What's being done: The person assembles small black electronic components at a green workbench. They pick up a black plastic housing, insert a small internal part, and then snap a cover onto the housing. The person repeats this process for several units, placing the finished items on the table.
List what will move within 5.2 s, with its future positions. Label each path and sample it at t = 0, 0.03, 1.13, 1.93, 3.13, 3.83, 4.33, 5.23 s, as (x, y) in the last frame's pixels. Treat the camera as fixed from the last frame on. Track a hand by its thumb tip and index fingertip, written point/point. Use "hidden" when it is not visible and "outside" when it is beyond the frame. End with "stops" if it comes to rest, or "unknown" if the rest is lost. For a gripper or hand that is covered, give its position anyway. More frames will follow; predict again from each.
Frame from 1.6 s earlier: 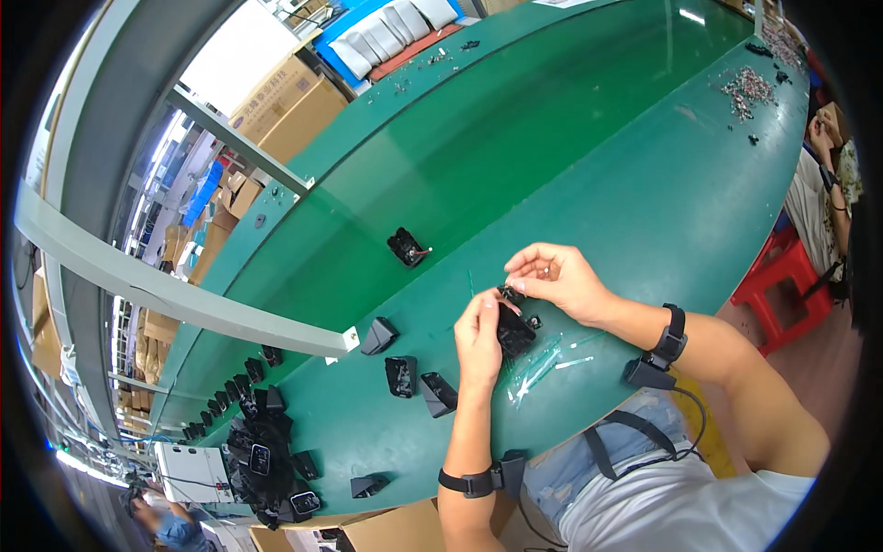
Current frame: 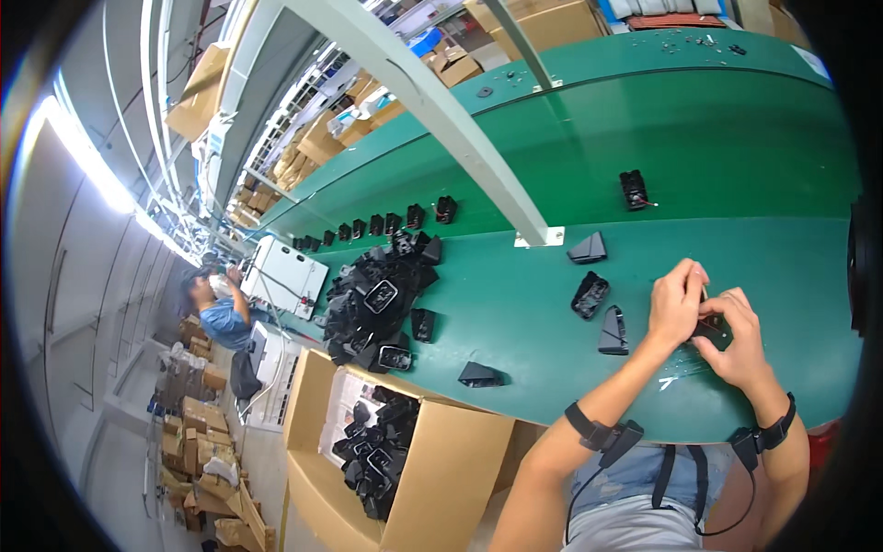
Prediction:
left hand: (696, 263)/(700, 281) (694, 264)/(698, 281) (695, 266)/(699, 279) (695, 265)/(700, 277) (700, 266)/(702, 279) (697, 263)/(699, 278) (708, 267)/(707, 289) (701, 259)/(701, 262)
right hand: (699, 339)/(705, 314) (697, 339)/(703, 314) (704, 338)/(708, 308) (706, 335)/(709, 300) (706, 335)/(713, 303) (708, 335)/(712, 292) (705, 344)/(711, 303) (702, 340)/(707, 283)

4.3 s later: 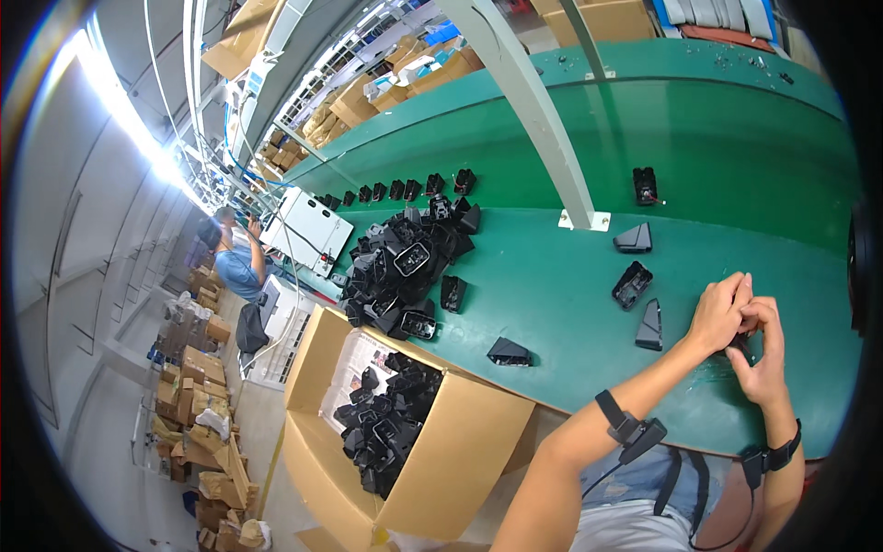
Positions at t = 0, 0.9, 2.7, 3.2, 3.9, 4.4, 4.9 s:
black plastic housing: (741, 338) (743, 328) (734, 199) stops
left hand: (746, 274)/(741, 296) (740, 266)/(738, 270) (737, 305)/(732, 269) (740, 312)/(735, 273) (738, 312)/(742, 291) (744, 299)/(740, 288) (752, 309)/(742, 306)
right hand: (734, 350)/(746, 309) (732, 345)/(744, 290) unknown

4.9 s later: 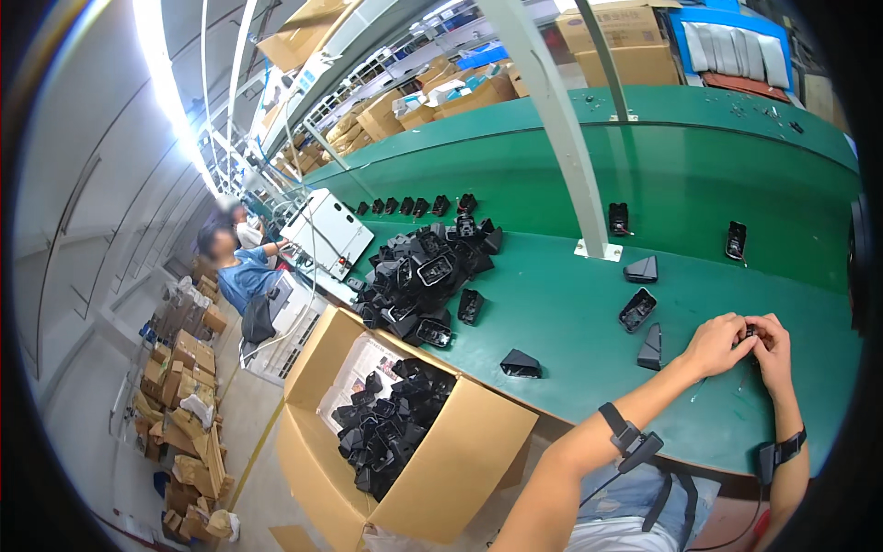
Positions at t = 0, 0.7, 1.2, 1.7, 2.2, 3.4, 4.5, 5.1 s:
black plastic housing: (640, 269) (640, 269) (640, 269) (640, 269) (640, 269) (640, 269) (730, 334) (736, 326)
left hand: (747, 340)/(737, 338) (746, 338)/(739, 334) (734, 331)/(737, 320) (745, 343)/(742, 339) (745, 342)/(744, 338) (731, 322)/(736, 303) (730, 302)/(734, 319) (732, 330)/(730, 308)
right hand: (752, 339)/(748, 324) (747, 348)/(748, 332) (758, 341)/(760, 330) (758, 342)/(766, 322) (753, 341)/(756, 330) (742, 350)/(742, 341) (750, 340)/(747, 324) (752, 336)/(753, 330)

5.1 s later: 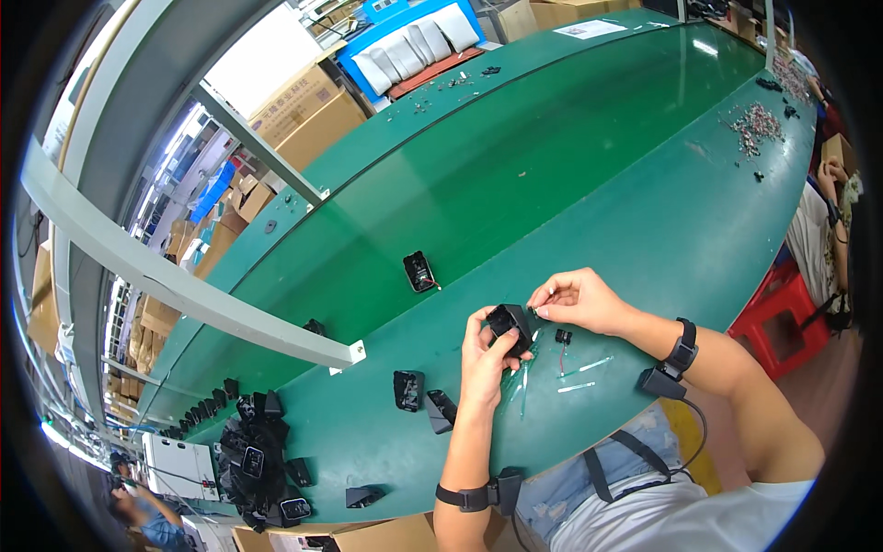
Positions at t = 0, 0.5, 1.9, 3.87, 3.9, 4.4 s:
black plastic housing: (510, 328) (517, 315) (521, 318) (471, 250) stops
black plastic housing: (408, 391) (408, 391) (408, 391) (408, 391) (408, 391) (440, 396)
small wired circuit part: (563, 337) (563, 337) hidden (567, 322) (578, 313) (580, 288)
left hand: (514, 329)/(499, 309) (509, 322)/(499, 298) (513, 326)/(502, 305) (455, 323)/(425, 316) (458, 318)/(427, 312) (457, 390)/(431, 371)
right hand: (540, 315)/(537, 309) (537, 322)/(534, 316) (537, 358)/(522, 335) (580, 329)/(561, 322) (584, 319)/(564, 312) (573, 276)/(567, 273)

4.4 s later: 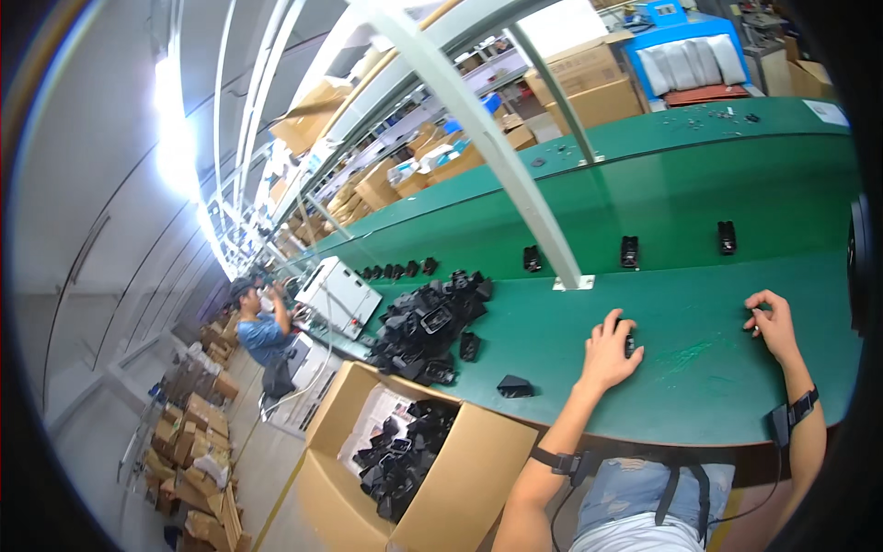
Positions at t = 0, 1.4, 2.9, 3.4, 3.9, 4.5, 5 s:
small wired circuit part: (755, 323) (725, 311) (728, 315) (728, 312) (725, 319) (713, 314) (721, 305)
left hand: (637, 351)/(629, 325) (708, 316)/(709, 293) (720, 315)/(713, 303) (719, 308)/(715, 306) (708, 306)/(708, 287) (704, 318)/(704, 284) (717, 323)/(700, 279)
right hand: (755, 313)/(752, 308) (726, 314)/(724, 309) (732, 313)/(733, 310) (729, 314)/(730, 315) (727, 321)/(730, 318) (720, 317)/(721, 315) (724, 309)/(725, 304)

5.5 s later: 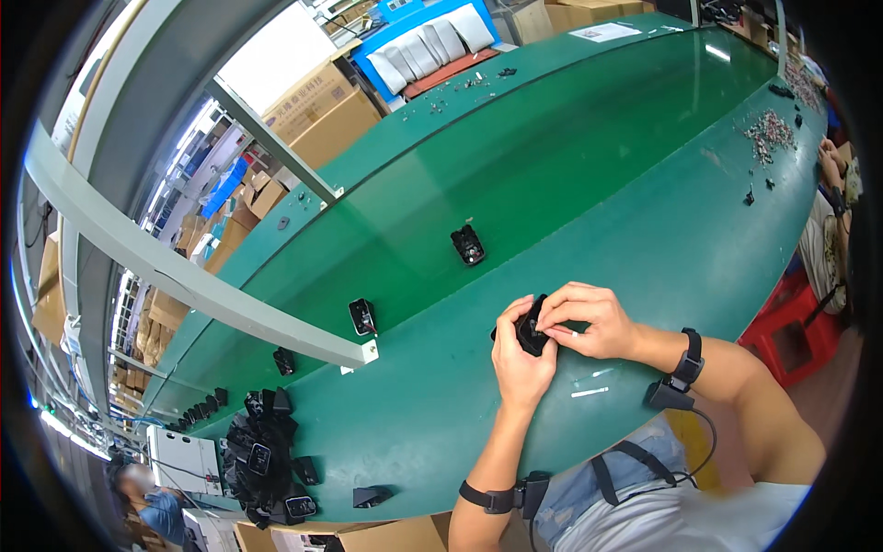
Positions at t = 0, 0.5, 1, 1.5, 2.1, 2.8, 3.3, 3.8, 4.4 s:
black plastic housing: (533, 326) (534, 323) (547, 324) (541, 315) (544, 314) (548, 311) (542, 317) (540, 316) (546, 301)
right hand: (549, 331)/(542, 324) (555, 327)/(548, 327) (565, 324)/(557, 324) (563, 319)/(557, 299) (557, 320)/(552, 314) (562, 307)/(558, 311) (562, 305)/(546, 314) (565, 298)/(536, 310) (578, 278)/(562, 276)

